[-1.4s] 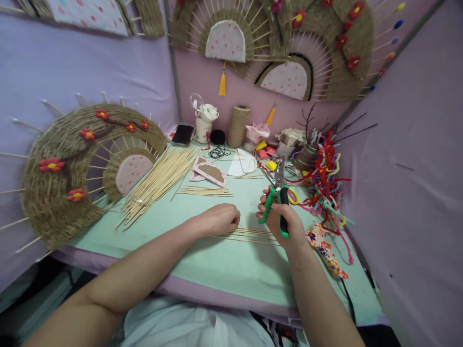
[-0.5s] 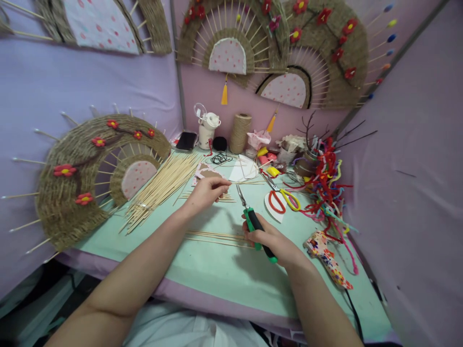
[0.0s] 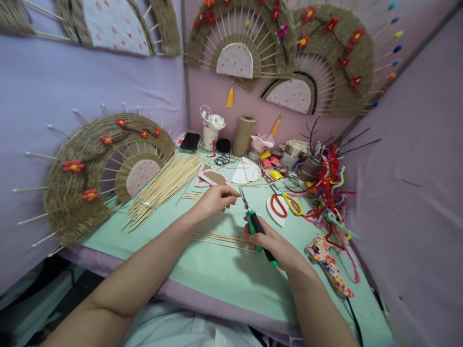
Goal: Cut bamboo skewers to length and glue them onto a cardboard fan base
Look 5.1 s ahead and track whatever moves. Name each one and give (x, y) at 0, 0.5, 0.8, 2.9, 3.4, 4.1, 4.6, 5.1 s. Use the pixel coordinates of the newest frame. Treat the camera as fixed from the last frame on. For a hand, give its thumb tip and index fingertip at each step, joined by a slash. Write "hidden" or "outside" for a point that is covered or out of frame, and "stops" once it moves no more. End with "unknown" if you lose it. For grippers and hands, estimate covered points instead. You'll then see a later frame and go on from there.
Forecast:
green-handled pruning shears: (252, 220) (252, 220) (252, 221) hidden hidden (269, 205) (252, 202) (248, 192)

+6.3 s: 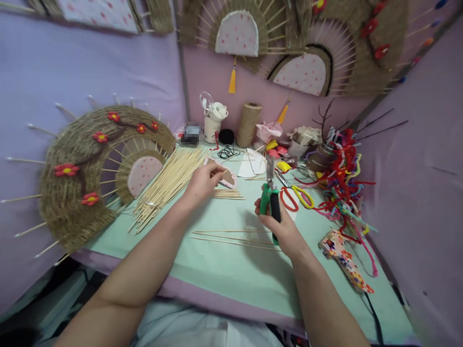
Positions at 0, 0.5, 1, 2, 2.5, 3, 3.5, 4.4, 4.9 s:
green-handled pruning shears: (270, 195) (250, 206) (250, 207) (248, 208) (249, 208) (250, 207) (255, 206) (280, 193) (286, 190)
bamboo skewer: (226, 173) (232, 176) (235, 183) (234, 185) (234, 185) (236, 185) (239, 184) (221, 189) hidden
left hand: (222, 175)/(226, 174) (234, 178)/(235, 179) (236, 187)/(238, 188) (233, 188)/(239, 189) (234, 188)/(239, 189) (236, 188)/(242, 190) (239, 186)/(244, 192) (229, 187)/(235, 187) (246, 234)/(246, 238)
right hand: (260, 215)/(259, 202) (248, 227)/(244, 205) (247, 228)/(242, 207) (246, 229)/(241, 211) (247, 231)/(241, 212) (249, 230)/(243, 215) (253, 224)/(250, 215) (271, 209)/(270, 196) (275, 209)/(274, 189)

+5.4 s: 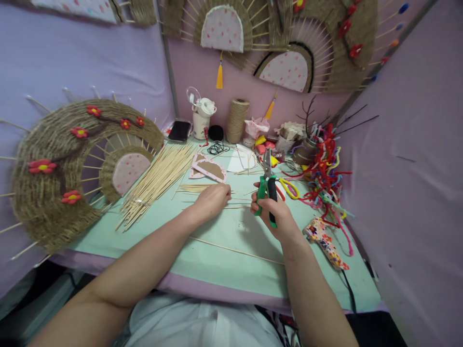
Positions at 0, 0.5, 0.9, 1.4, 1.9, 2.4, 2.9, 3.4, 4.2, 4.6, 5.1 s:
green-handled pruning shears: (268, 183) (249, 192) (242, 199) (241, 200) (239, 200) (239, 201) (240, 201) (256, 188) (270, 182) (254, 190) (239, 200)
bamboo skewer: (231, 198) (219, 173) (223, 171) (225, 178) (224, 179) (224, 179) (223, 180) hidden hidden hidden hidden
bamboo skewer: (235, 251) (235, 251) (235, 251) (235, 251) (235, 251) (235, 251) (235, 251) (235, 251) (232, 234) (218, 178) (222, 172)
bamboo skewer: (231, 207) (217, 209) stops
left hand: (228, 196)/(229, 199) (215, 173)/(221, 174) (222, 173)/(225, 173) (227, 181)/(228, 183) stops
right hand: (258, 201)/(256, 184) (246, 213)/(241, 198) (241, 219)/(237, 205) (240, 221)/(236, 209) (240, 223)/(236, 213) (241, 223)/(235, 211) (237, 218)/(236, 210) (249, 202)/(248, 194) (261, 199)/(261, 183) (249, 210)/(245, 193) (240, 222)/(237, 213)

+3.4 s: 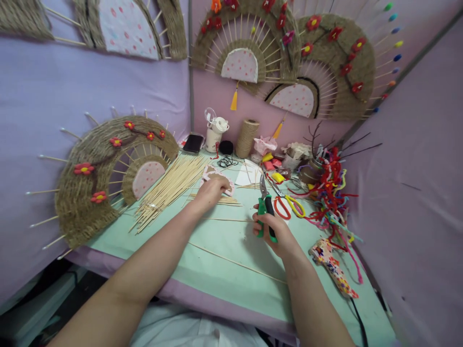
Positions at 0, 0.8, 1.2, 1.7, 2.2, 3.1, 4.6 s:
green-handled pruning shears: (265, 202) (279, 197) (263, 204) (248, 212) (248, 213) (246, 214) (255, 210)
bamboo skewer: (236, 263) (238, 246) (228, 189) (233, 184) (235, 193) (232, 194) (225, 197)
right hand: (257, 215)/(256, 207) (270, 213)/(269, 198) (258, 223)/(254, 206) (248, 234)/(246, 225) (247, 235)/(245, 226) (246, 236)/(243, 227) (247, 226)/(247, 217)

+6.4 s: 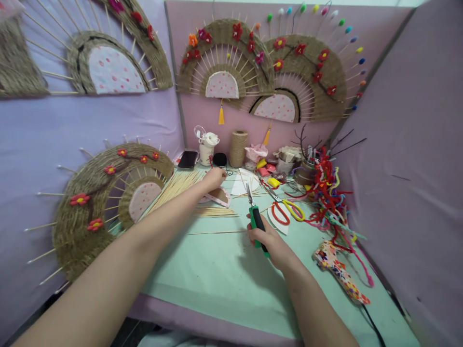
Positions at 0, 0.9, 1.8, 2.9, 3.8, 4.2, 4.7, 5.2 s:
green-handled pruning shears: (255, 212) (262, 211) (245, 225) (245, 228) (245, 228) (245, 226) (251, 218) (251, 217)
bamboo skewer: (219, 232) (223, 201) (224, 206) (220, 211) (222, 211) (218, 213) (212, 212) hidden
left hand: (224, 178)/(226, 179) (221, 204)/(227, 201) (228, 211)/(232, 207) (225, 213)/(231, 209) (226, 214)/(231, 210) (225, 214)/(232, 211) (219, 211)/(226, 209) (213, 218)/(217, 208)
right hand: (251, 232)/(247, 221) (254, 230)/(250, 212) (243, 248)/(238, 234) (241, 251)/(237, 240) (242, 251)/(238, 239) (240, 246)/(239, 237) (244, 235)/(243, 227) (246, 236)/(243, 225)

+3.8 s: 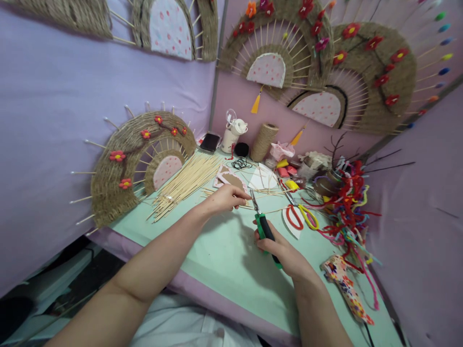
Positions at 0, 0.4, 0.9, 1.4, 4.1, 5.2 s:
green-handled pruning shears: (260, 221) (260, 219) (268, 213) (270, 212) (250, 228) (250, 228)
bamboo skewer: (247, 199) (240, 200) (233, 198) hidden hidden hidden
bunch of short cut bamboo skewers: (226, 200) (226, 200) (226, 200) (225, 200) hidden (244, 195)
left hand: (246, 202)/(251, 200) (244, 203)/(250, 202) (237, 198)/(243, 198) (229, 203)/(234, 195) unknown
right hand: (258, 241)/(254, 229) (256, 236)/(255, 227) (263, 227)/(262, 219) (266, 228)/(262, 217) (274, 186)/(271, 183) (288, 177)/(290, 176)

